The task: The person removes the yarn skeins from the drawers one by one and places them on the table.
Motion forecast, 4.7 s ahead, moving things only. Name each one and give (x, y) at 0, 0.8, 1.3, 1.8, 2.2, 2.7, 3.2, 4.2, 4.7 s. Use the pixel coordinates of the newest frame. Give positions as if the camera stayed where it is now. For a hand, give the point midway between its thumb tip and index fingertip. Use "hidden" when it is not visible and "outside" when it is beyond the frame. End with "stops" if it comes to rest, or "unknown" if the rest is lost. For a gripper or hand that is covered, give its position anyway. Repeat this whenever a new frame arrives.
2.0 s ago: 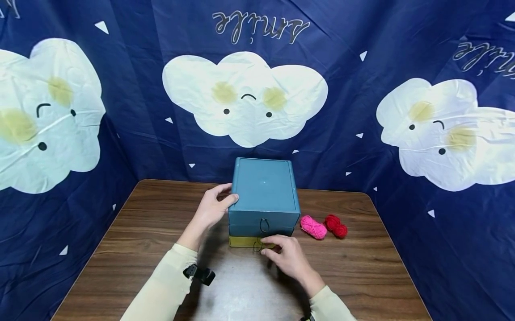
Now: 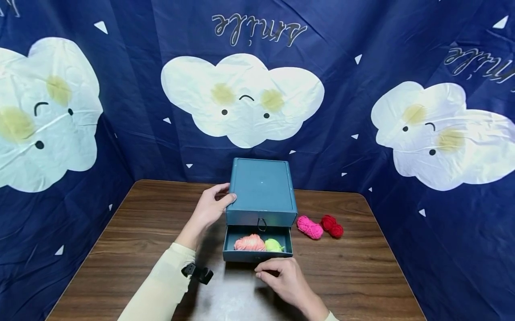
lime green yarn ball: (273, 246) (274, 255) stops
peach yarn skein: (249, 243) (249, 252) stops
right hand: (249, 275) (248, 287) (248, 288) (260, 280) (264, 267) (264, 255) (261, 252) (255, 256) (258, 256)

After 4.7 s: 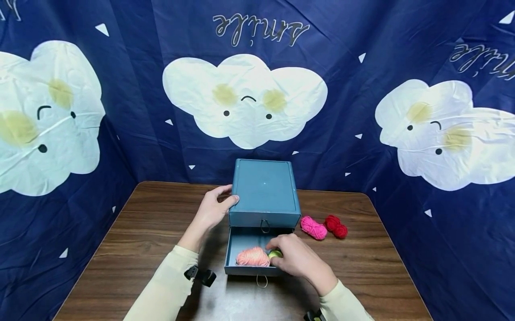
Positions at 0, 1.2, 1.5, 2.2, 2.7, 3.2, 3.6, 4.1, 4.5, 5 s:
lime green yarn ball: (276, 257) (277, 251) (282, 245) (298, 240) (305, 243) (309, 247) (309, 248) (307, 246) stops
right hand: (262, 257) (266, 251) (272, 244) (291, 237) (299, 239) stops

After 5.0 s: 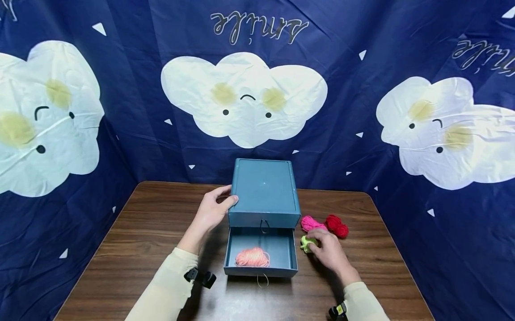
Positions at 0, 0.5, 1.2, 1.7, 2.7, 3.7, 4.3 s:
right hand: (301, 242) (305, 243) (303, 236) (293, 236) (268, 249) (249, 259) (248, 257)

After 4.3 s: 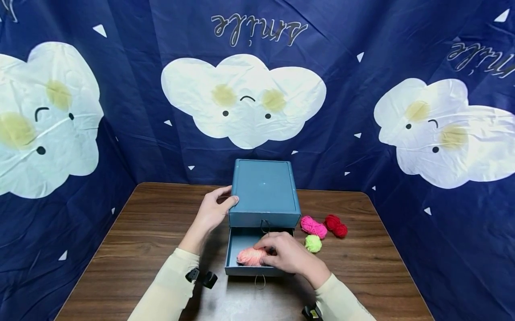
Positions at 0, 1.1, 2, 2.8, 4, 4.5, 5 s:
peach yarn skein: (253, 257) (263, 251) (288, 239) (314, 235) (337, 241) (337, 245) (338, 247)
right hand: (249, 257) (266, 252) (292, 242) (317, 240) (339, 245) (340, 248) (339, 249)

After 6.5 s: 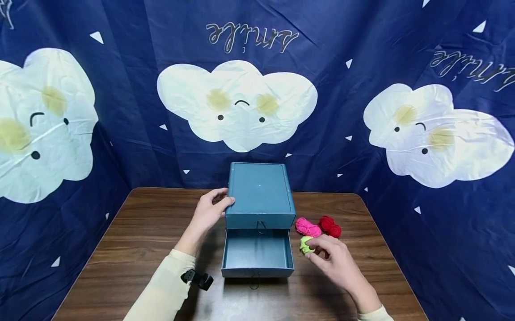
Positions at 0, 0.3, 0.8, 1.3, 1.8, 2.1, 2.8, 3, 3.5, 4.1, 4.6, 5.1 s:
teal middle drawer: (257, 254) (257, 254) (257, 254) (257, 254) (257, 254) (257, 254) (258, 253) (258, 250) (259, 244) (259, 238) stops
right hand: (300, 253) (290, 261) (275, 272) (265, 285) (252, 293) (247, 297) (249, 288) (250, 279) (249, 263) (249, 253) (249, 247) (254, 253)

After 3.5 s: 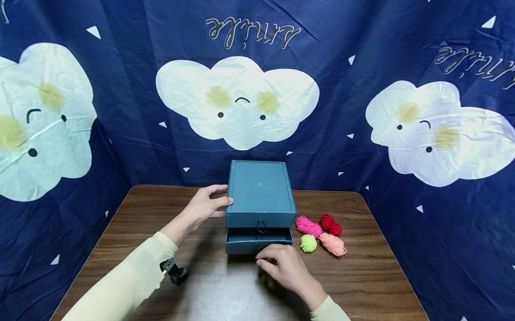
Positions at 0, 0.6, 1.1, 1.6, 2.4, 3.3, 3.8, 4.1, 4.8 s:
yellow drawer: hidden (254, 245) (254, 245) (254, 245) (256, 244) (256, 247) (256, 251) (257, 254) (257, 260)
right hand: (250, 262) (249, 252) (250, 246) (255, 252) (247, 259) (251, 257) (251, 263) (251, 269) (252, 285)

